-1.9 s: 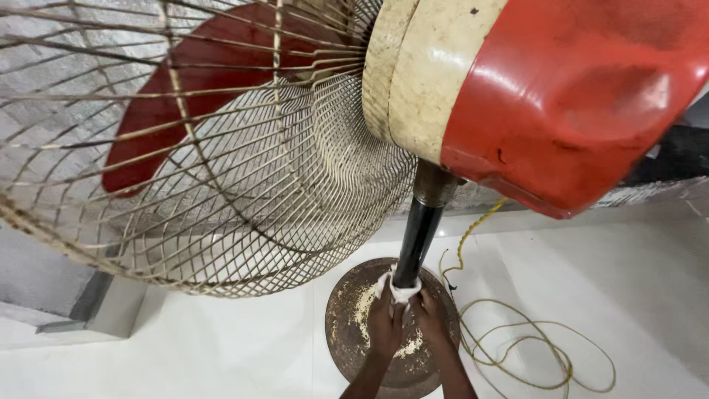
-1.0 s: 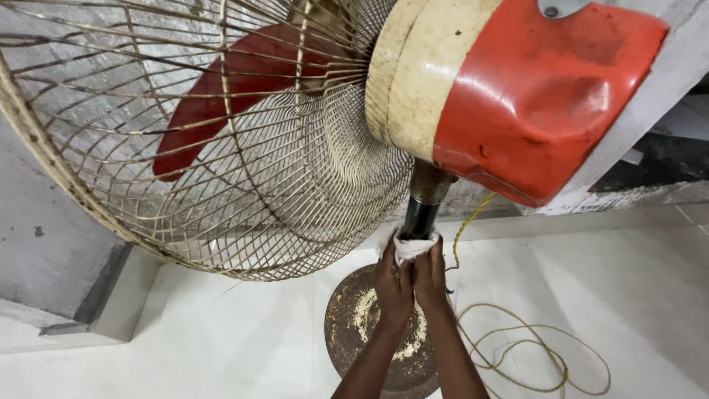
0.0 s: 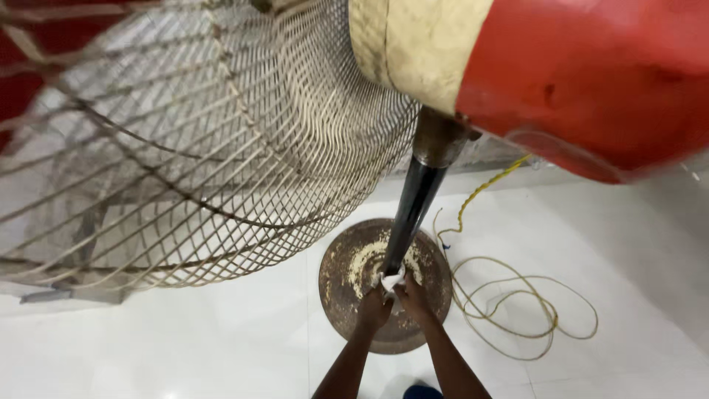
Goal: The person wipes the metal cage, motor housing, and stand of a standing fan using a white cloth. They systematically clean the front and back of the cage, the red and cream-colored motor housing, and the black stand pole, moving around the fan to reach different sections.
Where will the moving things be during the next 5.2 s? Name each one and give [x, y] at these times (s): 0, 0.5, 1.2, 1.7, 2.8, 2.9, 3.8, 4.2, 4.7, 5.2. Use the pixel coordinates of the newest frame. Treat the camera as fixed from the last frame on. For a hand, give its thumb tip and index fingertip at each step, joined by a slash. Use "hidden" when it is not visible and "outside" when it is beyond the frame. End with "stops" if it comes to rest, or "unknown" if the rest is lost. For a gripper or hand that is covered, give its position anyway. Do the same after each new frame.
white cloth: [392, 282] [390, 281] [439, 223] [455, 180] [537, 232] outside outside outside outside outside
red and cream standing fan: [410, 55] [410, 55] [410, 55] [410, 55] [410, 55] [410, 55] outside outside outside hidden
left hand: [395, 294]/[388, 274] [390, 291]/[380, 264] [431, 235]/[418, 199] [430, 201]/[408, 143] [506, 167]/[458, 93] outside unknown
right hand: [387, 278]/[394, 259] [385, 274]/[392, 252] [448, 223]/[460, 196] [470, 194]/[460, 185] [673, 299]/[707, 262] outside outside outside outside outside

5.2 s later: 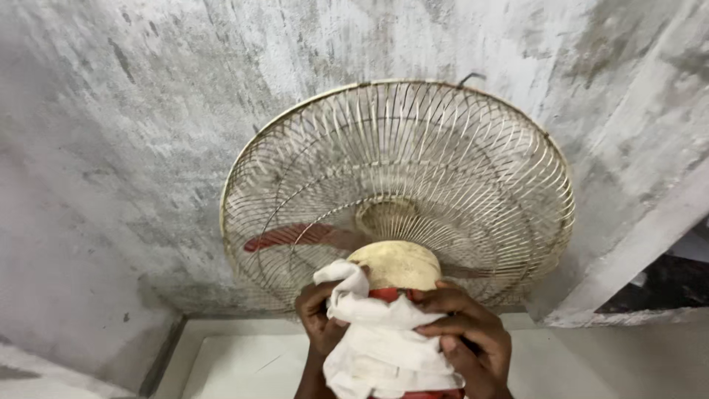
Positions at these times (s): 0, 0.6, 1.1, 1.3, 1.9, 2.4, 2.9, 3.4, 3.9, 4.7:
white cloth: [382, 338] [393, 312] [404, 307] [402, 314] [382, 323] [396, 322] [416, 318] [372, 342] [404, 342] [381, 338]
left hand: [361, 317]/[363, 286] [339, 275]/[340, 262] [390, 333]/[386, 278] [405, 323]/[408, 245] [360, 327]/[385, 281] [372, 315]/[401, 273] [405, 313]/[447, 297] [351, 385]/[370, 318] [419, 388]/[433, 358] [366, 393]/[371, 381]
right hand: [449, 334]/[429, 323] [465, 288]/[456, 283] [450, 322]/[428, 275] [441, 312]/[410, 265] [413, 324]/[382, 289] [440, 315]/[404, 282] [454, 326]/[433, 289] [399, 331]/[359, 306] [439, 355]/[427, 329] [410, 393]/[387, 373]

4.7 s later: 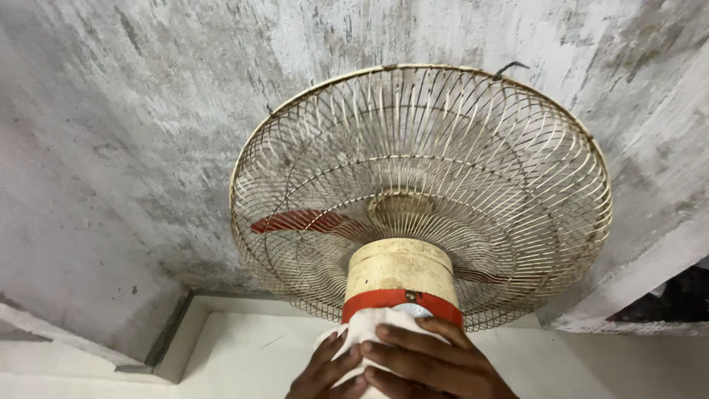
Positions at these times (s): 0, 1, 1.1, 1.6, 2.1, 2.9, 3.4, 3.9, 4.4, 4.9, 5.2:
white cloth: [374, 336] [395, 376] [393, 388] outside [414, 285] [419, 115] [424, 87] [430, 174] [506, 98] [562, 137] [605, 181]
left hand: [358, 390]/[364, 378] [370, 393]/[373, 384] [377, 397]/[380, 390] outside [402, 298]/[447, 283] [434, 160]/[457, 147] [449, 108]/[459, 64] [422, 198]/[442, 182] [535, 133]/[535, 102] [589, 197]/[593, 174] [626, 201]/[621, 197]
right hand: [398, 397]/[377, 375] outside/[406, 387] outside/[415, 388] outside/[419, 392] [450, 311]/[438, 280] [461, 161]/[459, 145] [477, 117]/[470, 85] [457, 203]/[441, 187] [561, 146]/[560, 104] [607, 213]/[615, 187] [619, 236]/[615, 215]

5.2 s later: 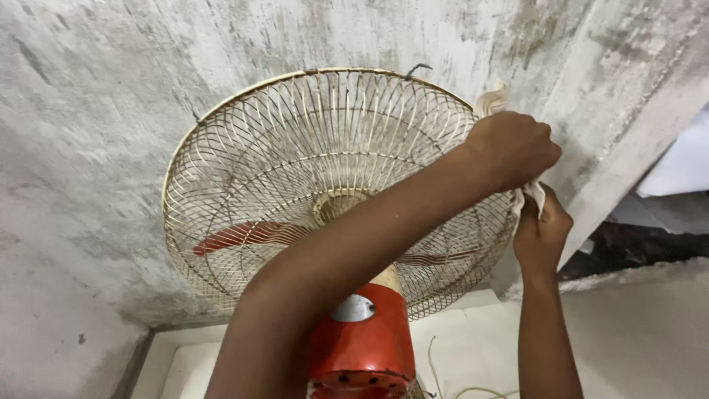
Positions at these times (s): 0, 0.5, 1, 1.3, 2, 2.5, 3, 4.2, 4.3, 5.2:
white cloth: [512, 150] [437, 142] [306, 82] [242, 89] [294, 80] [285, 106] [340, 204] [380, 101] [378, 147] [451, 100]
left hand: [530, 164]/[525, 161] [432, 187]/[445, 161] [282, 74]/[293, 56] [209, 82]/[220, 69] [306, 93]/[321, 77] [264, 122]/[276, 103] [328, 216]/[338, 205] [398, 144]/[416, 119] [390, 178]/[407, 160] [466, 119]/[466, 112]
right hand: [530, 194]/[525, 177] [457, 194]/[454, 172] [334, 93]/[307, 63] [262, 82]/[245, 78] [348, 101]/[325, 77] [306, 111]/[287, 102] [359, 229]/[345, 219] [434, 151]/[426, 129] [426, 178]/[410, 158] [499, 141]/[489, 112]

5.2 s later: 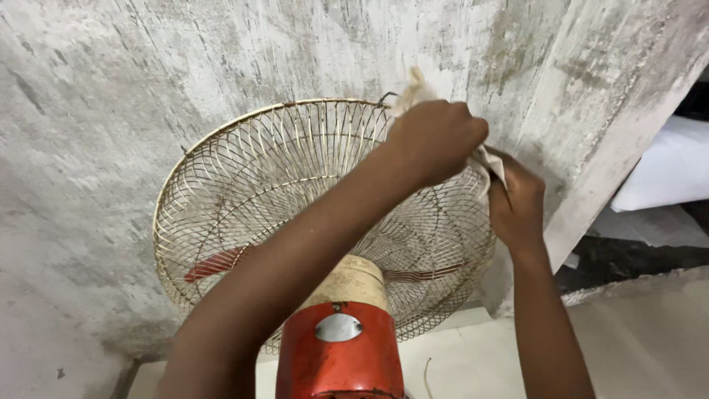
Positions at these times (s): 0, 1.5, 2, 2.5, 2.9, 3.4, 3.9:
white cloth: [449, 133] [475, 195] [478, 197] [385, 172] [349, 168] [318, 181] [281, 165]
left hand: [463, 151]/[463, 144] [472, 228]/[487, 212] [477, 237]/[490, 223] [390, 213]/[409, 205] [336, 191]/[354, 186] [309, 202]/[323, 188] [266, 180]/[274, 168]
right hand: [494, 171]/[484, 144] [481, 248]/[489, 220] [480, 261]/[487, 233] [416, 234]/[411, 207] [367, 202]/[359, 188] [350, 208]/[330, 194] [298, 184]/[284, 173]

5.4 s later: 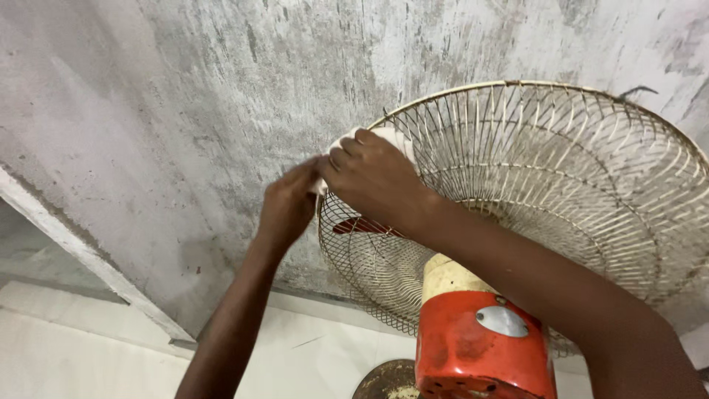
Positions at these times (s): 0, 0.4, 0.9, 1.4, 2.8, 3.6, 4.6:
white cloth: [360, 150] [344, 238] [326, 209] [355, 244] [466, 221] [507, 225] [633, 228]
left hand: [313, 176]/[325, 163] [329, 260]/[336, 251] [305, 259]/[306, 224] [342, 269]/[339, 251] [437, 229]/[453, 217] [496, 230]/[507, 227] [637, 247]/[657, 238]
right hand: [340, 175]/[331, 157] [358, 254]/[337, 249] [327, 236]/[312, 225] [374, 269]/[357, 259] [494, 246]/[476, 230] [528, 250]/[512, 237] [656, 261]/[659, 246]

